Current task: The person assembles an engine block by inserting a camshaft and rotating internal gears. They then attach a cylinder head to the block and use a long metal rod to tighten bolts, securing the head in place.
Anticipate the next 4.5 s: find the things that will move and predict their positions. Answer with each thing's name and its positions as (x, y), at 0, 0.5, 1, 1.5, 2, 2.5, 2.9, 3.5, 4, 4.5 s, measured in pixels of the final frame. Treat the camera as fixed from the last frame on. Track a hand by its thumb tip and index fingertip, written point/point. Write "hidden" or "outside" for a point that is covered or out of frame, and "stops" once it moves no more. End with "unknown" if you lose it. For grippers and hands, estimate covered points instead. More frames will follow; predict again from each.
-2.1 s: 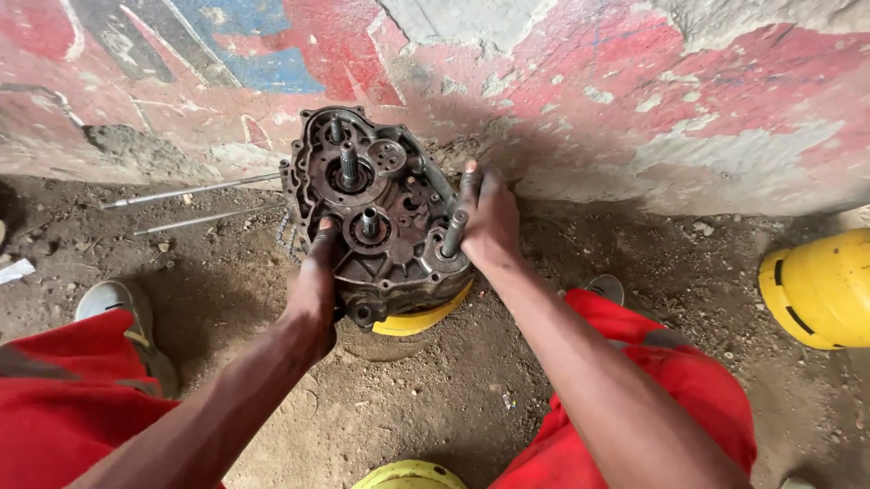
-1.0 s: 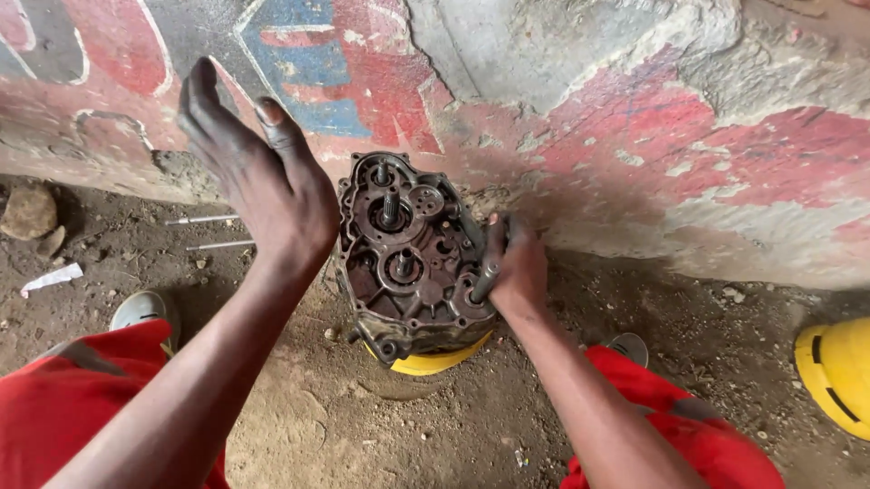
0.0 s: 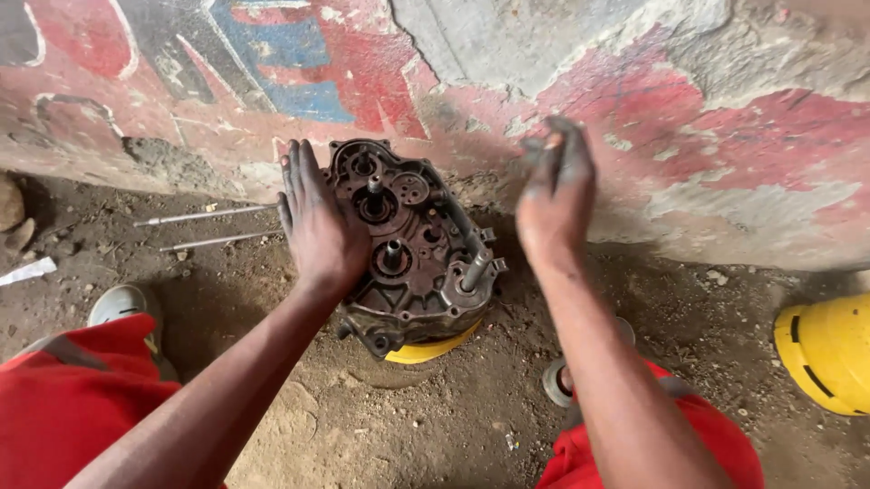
left hand: (336, 208)/(302, 144) (329, 171)/(290, 113) (333, 189)/(296, 131) (337, 196)/(301, 153) (330, 195)/(299, 210) (345, 215)/(324, 240) (354, 209)/(331, 248) (368, 267)/(376, 301) (375, 288)/(372, 301) (288, 202)/(280, 240)
right hand: (556, 142)/(541, 127) (473, 206)/(470, 188) (479, 219)/(476, 200) (478, 203)/(480, 222) (459, 218)/(474, 256) (456, 230)/(463, 275) (460, 228)/(466, 275) (469, 248)/(462, 274) (468, 254)/(456, 269) (464, 241)/(472, 247)

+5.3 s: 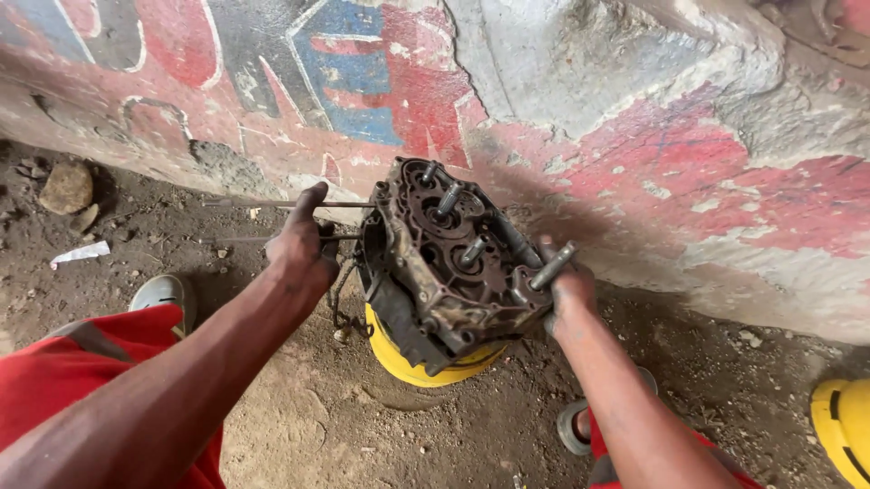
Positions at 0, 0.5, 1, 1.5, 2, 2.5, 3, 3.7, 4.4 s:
metal engine crankcase with long studs: (449, 265) (457, 256) (465, 253) (462, 247) (462, 251) (458, 252) (453, 259) (450, 269) (436, 279)
left hand: (329, 185)/(304, 232) (347, 173)/(322, 184) (369, 229)/(358, 164) (356, 211)/(367, 163) (348, 214)/(361, 167) (337, 217)/(346, 170) (274, 219)/(290, 207) (301, 257)/(315, 255) (282, 273)/(306, 268)
right hand: (545, 243)/(537, 259) (571, 235)/(548, 242) (564, 229)/(558, 233) (555, 216)/(548, 226) (567, 213)/(573, 215) (552, 222)/(553, 227) (577, 243)/(574, 238) (547, 260)/(534, 265) (506, 243)/(505, 254)

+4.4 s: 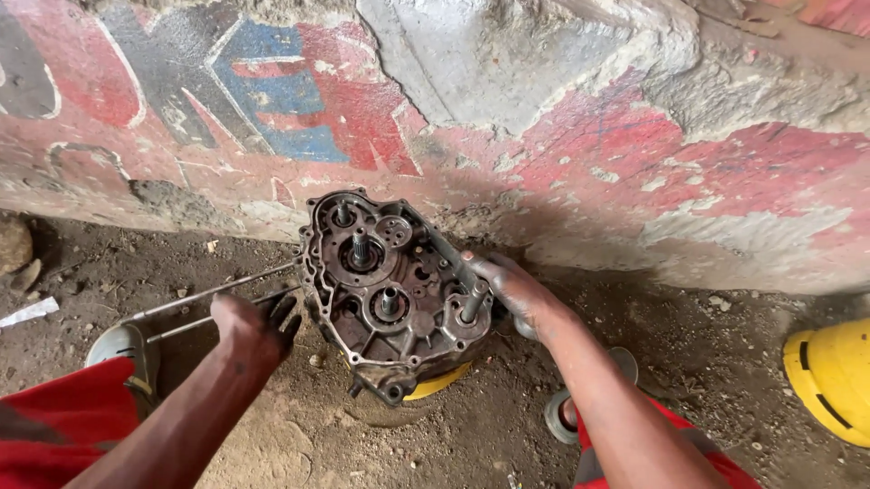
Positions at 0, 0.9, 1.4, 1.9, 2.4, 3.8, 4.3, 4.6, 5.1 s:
metal engine crankcase with long studs: (394, 292) (397, 293) (402, 284) (406, 289) (415, 296) (394, 293) (391, 296) (401, 294) (388, 302)
left hand: (232, 308)/(261, 299) (313, 234)/(342, 253) (343, 225)/(348, 240) (351, 279)/(321, 235) (338, 344)/(299, 259) (231, 273)/(264, 242) (221, 265)/(251, 254) (236, 272)/(253, 254) (260, 283)/(262, 253)
right hand: (457, 248)/(462, 257) (441, 238)/(450, 225) (453, 252)/(464, 217) (453, 275)/(464, 241) (506, 303)/(474, 243) (389, 287)/(416, 204) (412, 247)/(405, 222) (426, 293)/(431, 209) (374, 242)/(395, 248)

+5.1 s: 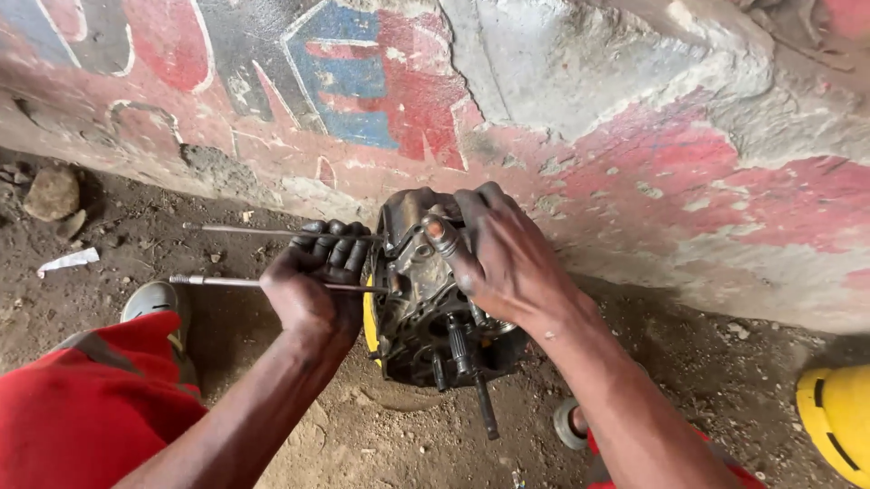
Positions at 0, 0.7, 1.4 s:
right hand: (446, 230)/(455, 239) (509, 210)/(478, 208) (523, 223)/(509, 215)

